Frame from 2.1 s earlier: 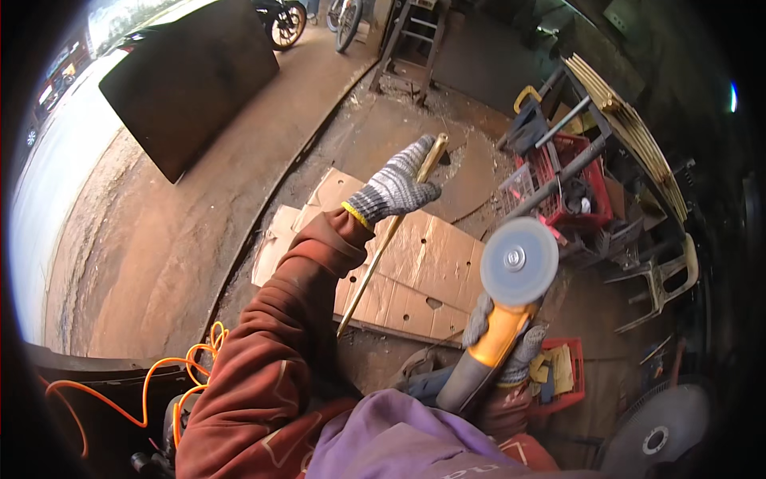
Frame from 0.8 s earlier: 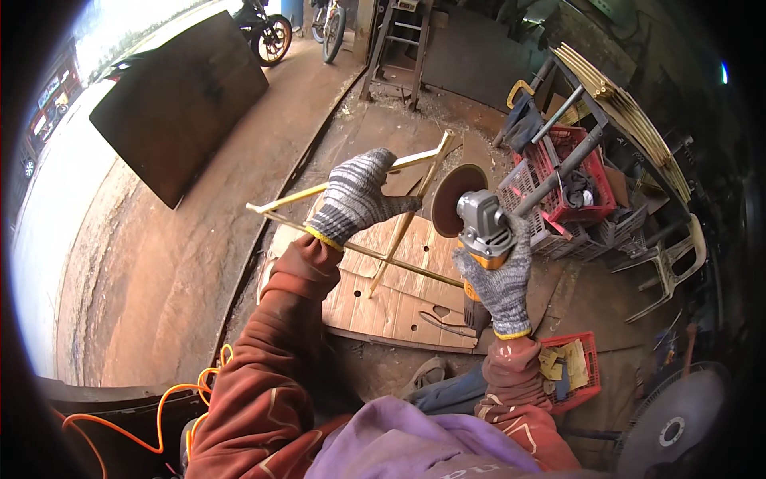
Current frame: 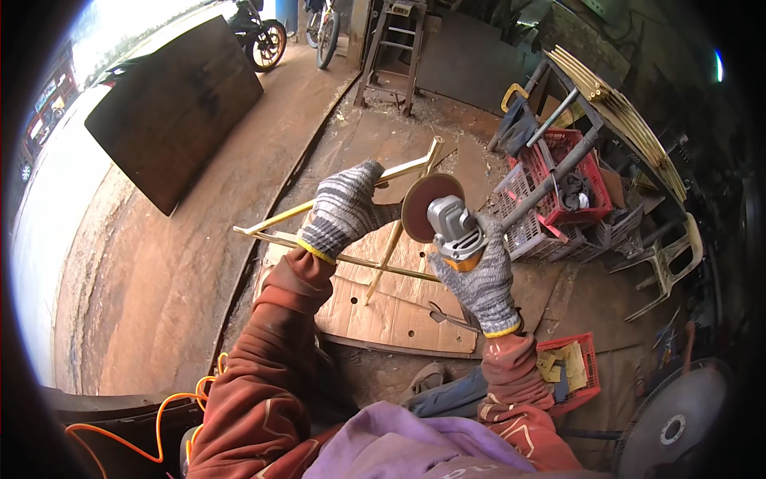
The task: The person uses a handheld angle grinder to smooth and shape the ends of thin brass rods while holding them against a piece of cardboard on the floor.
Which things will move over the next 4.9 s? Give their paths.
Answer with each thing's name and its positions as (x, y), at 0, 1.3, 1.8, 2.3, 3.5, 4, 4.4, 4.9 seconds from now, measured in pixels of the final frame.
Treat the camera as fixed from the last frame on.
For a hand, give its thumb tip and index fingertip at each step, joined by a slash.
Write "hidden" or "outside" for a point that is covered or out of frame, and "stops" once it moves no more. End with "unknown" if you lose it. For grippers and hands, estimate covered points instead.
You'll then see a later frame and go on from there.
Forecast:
yellow angle grinder with sanding disc: (455, 234) (491, 216) (486, 224) (498, 213) (518, 280) (517, 283) (524, 276) (511, 280)
brass rod frame: (393, 239) (410, 243) (411, 246) (417, 244) (432, 265) (433, 263) (436, 259) (429, 263)
left hand: (406, 212)/(380, 180) (409, 202)/(419, 195) (415, 203)/(425, 193) (418, 202)/(428, 195) (448, 274)/(450, 303) (447, 293)/(454, 301) (441, 277)/(443, 302) (447, 299)/(450, 299)
right hand: (431, 259)/(471, 216) (462, 239)/(501, 200) (468, 248)/(501, 202) (479, 240)/(513, 200) (497, 317)/(537, 260) (495, 320)/(534, 259) (503, 310)/(547, 253) (490, 313)/(531, 251)

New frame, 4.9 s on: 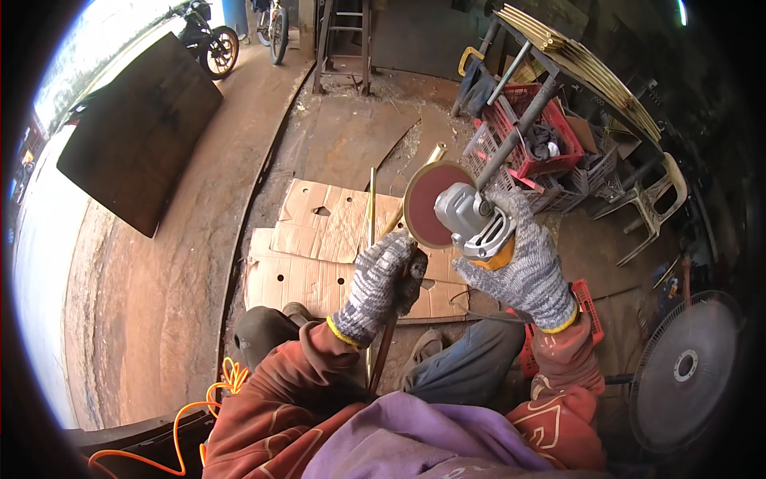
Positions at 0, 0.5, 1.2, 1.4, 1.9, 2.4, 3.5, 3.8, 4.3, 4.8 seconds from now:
yellow angle grinder with sanding disc: (475, 226) (484, 227) (480, 226) (479, 225) (484, 225) (485, 225) (480, 239) (487, 239) (492, 246) (496, 256)
left hand: (417, 258)/(419, 257) (421, 269)/(424, 264) (414, 239)/(417, 269) (417, 247)/(418, 269) (420, 249)/(416, 273) (418, 259)/(415, 265) (427, 250)/(426, 270) (426, 252)/(425, 273) (425, 247)/(428, 268) (436, 268)/(438, 267)
right hand: (461, 264)/(490, 195) (469, 266)/(502, 194) (467, 261)/(497, 196) (465, 262)/(496, 194) (469, 261)/(501, 195) (468, 260)/(501, 197) (468, 275)/(499, 206) (472, 274)/(506, 207) (480, 289)/(504, 218) (486, 294)/(504, 227)

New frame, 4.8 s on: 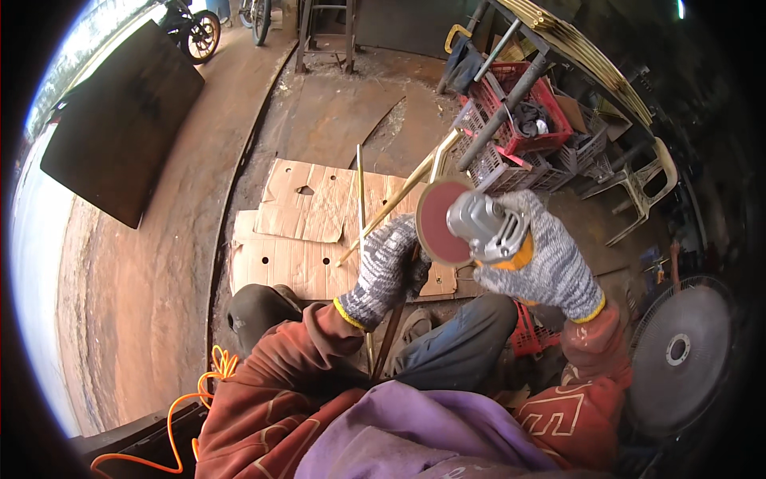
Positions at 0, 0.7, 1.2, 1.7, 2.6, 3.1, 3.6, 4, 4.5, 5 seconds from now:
yellow angle grinder with sanding disc: (491, 231) (557, 248) (523, 233) (499, 222) (499, 210) (493, 211) (496, 214) (494, 221) (497, 211) (493, 219)
brass rod frame: (385, 212) (413, 220) (448, 231) (454, 266) (410, 264) stops
left hand: (428, 245)/(429, 244) (444, 167)/(420, 128) (419, 173)/(426, 188) (426, 168)/(434, 184) (432, 192)/(431, 180) (431, 176)/(438, 177) (431, 175)/(433, 185) (429, 178)/(429, 183) stops
right hand: (481, 271)/(499, 201) (540, 288)/(570, 220) (513, 277)/(534, 206) (496, 268)/(511, 195) (491, 255)/(515, 176) (484, 258)/(512, 177) (486, 259)/(508, 184) (491, 258)/(512, 192) (486, 244)/(514, 177) (491, 253)/(514, 188)

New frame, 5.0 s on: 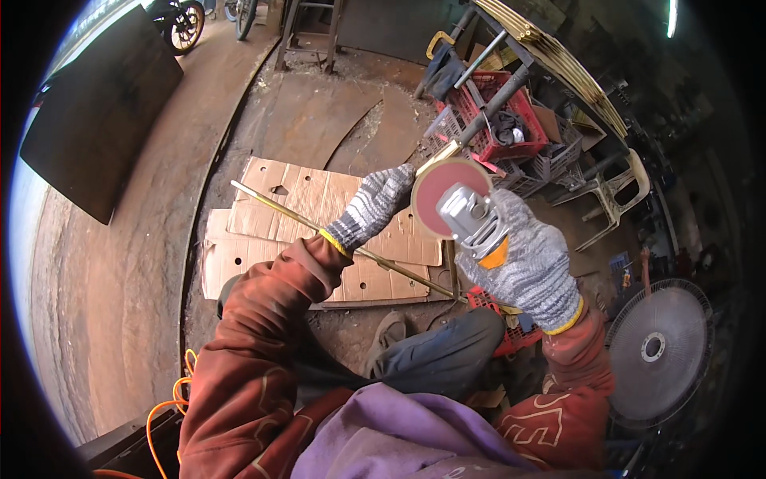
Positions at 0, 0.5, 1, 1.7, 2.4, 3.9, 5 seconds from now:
yellow angle grinder with sanding disc: (474, 223) (471, 232) (450, 206) (449, 203) (522, 260) (432, 199) (411, 170)
brass rod frame: (385, 262) (388, 256) (395, 234) (397, 232) (373, 159) (338, 206) (338, 213)
left hand: (412, 187)/(409, 185) (413, 196)/(411, 192) (402, 189)/(397, 178) (403, 191)/(398, 180) (375, 127)/(370, 135) (380, 166)/(360, 107) (381, 175)/(367, 112)
right hand: (471, 256)/(495, 194) (462, 267)/(490, 203) (448, 238)/(474, 176) (445, 237)/(474, 174) (495, 283)/(538, 237) (409, 236)/(441, 175) (391, 205)/(428, 148)

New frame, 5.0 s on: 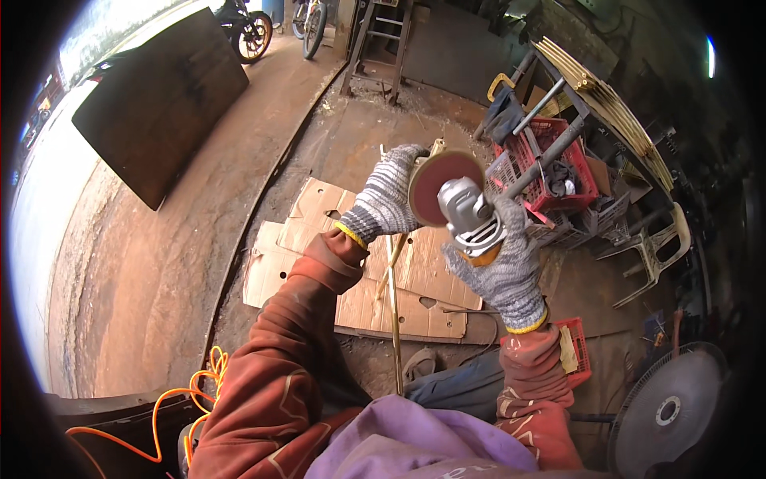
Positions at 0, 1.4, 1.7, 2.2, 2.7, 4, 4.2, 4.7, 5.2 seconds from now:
yellow angle grinder with sanding disc: (470, 220) (492, 215) (501, 221) (493, 233) (489, 234) (503, 232) (503, 232) (503, 235) (495, 237)
brass rod frame: (394, 249) (406, 250) (414, 252) stops
left hand: (439, 219)/(432, 155) (436, 211)/(424, 149) (439, 213)/(429, 168) (425, 188)/(425, 171) (427, 190)/(428, 172) (430, 192)/(430, 174) stops
right hand: (447, 251)/(488, 202) (471, 243)/(508, 198) (478, 251)/(517, 205) (479, 258)/(515, 211) (473, 261)/(508, 215) (494, 259)/(524, 211) (495, 259)/(523, 211) (495, 261)/(523, 215) (486, 266)/(516, 215)

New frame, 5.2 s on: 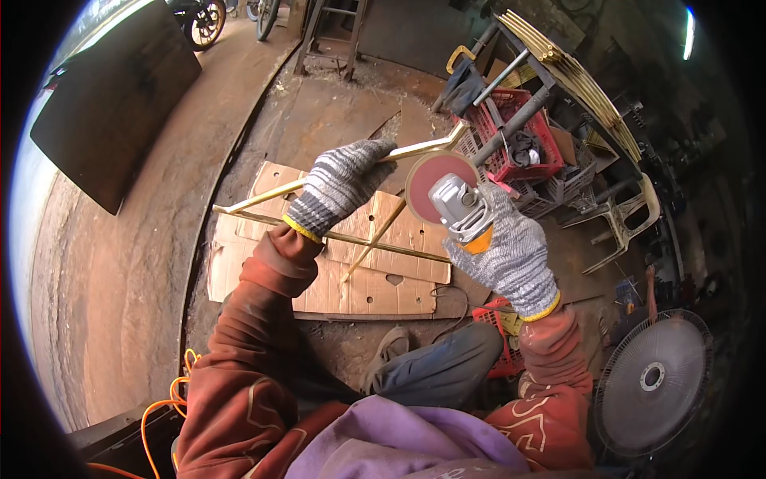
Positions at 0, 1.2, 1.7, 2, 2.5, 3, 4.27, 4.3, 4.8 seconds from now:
yellow angle grinder with sanding disc: (462, 210) (447, 206) (444, 209) (445, 205) (444, 205) (442, 204) (441, 219) (443, 215) (441, 213)
left hand: (392, 167)/(390, 148) (388, 167)/(393, 147) (381, 167)/(386, 149) (378, 166)/(378, 148) (377, 166)/(382, 148) (379, 168)/(382, 148) (374, 153)/(375, 147) (375, 153)/(376, 147) (386, 157)/(389, 151)
right hand: (455, 240)/(483, 185) (436, 238)/(467, 182) (417, 242)/(460, 190) (419, 238)/(460, 191) (420, 233)/(459, 189) (421, 232)/(461, 187) (426, 245)/(458, 201) (428, 242)/(460, 198) (434, 240)/(461, 192)

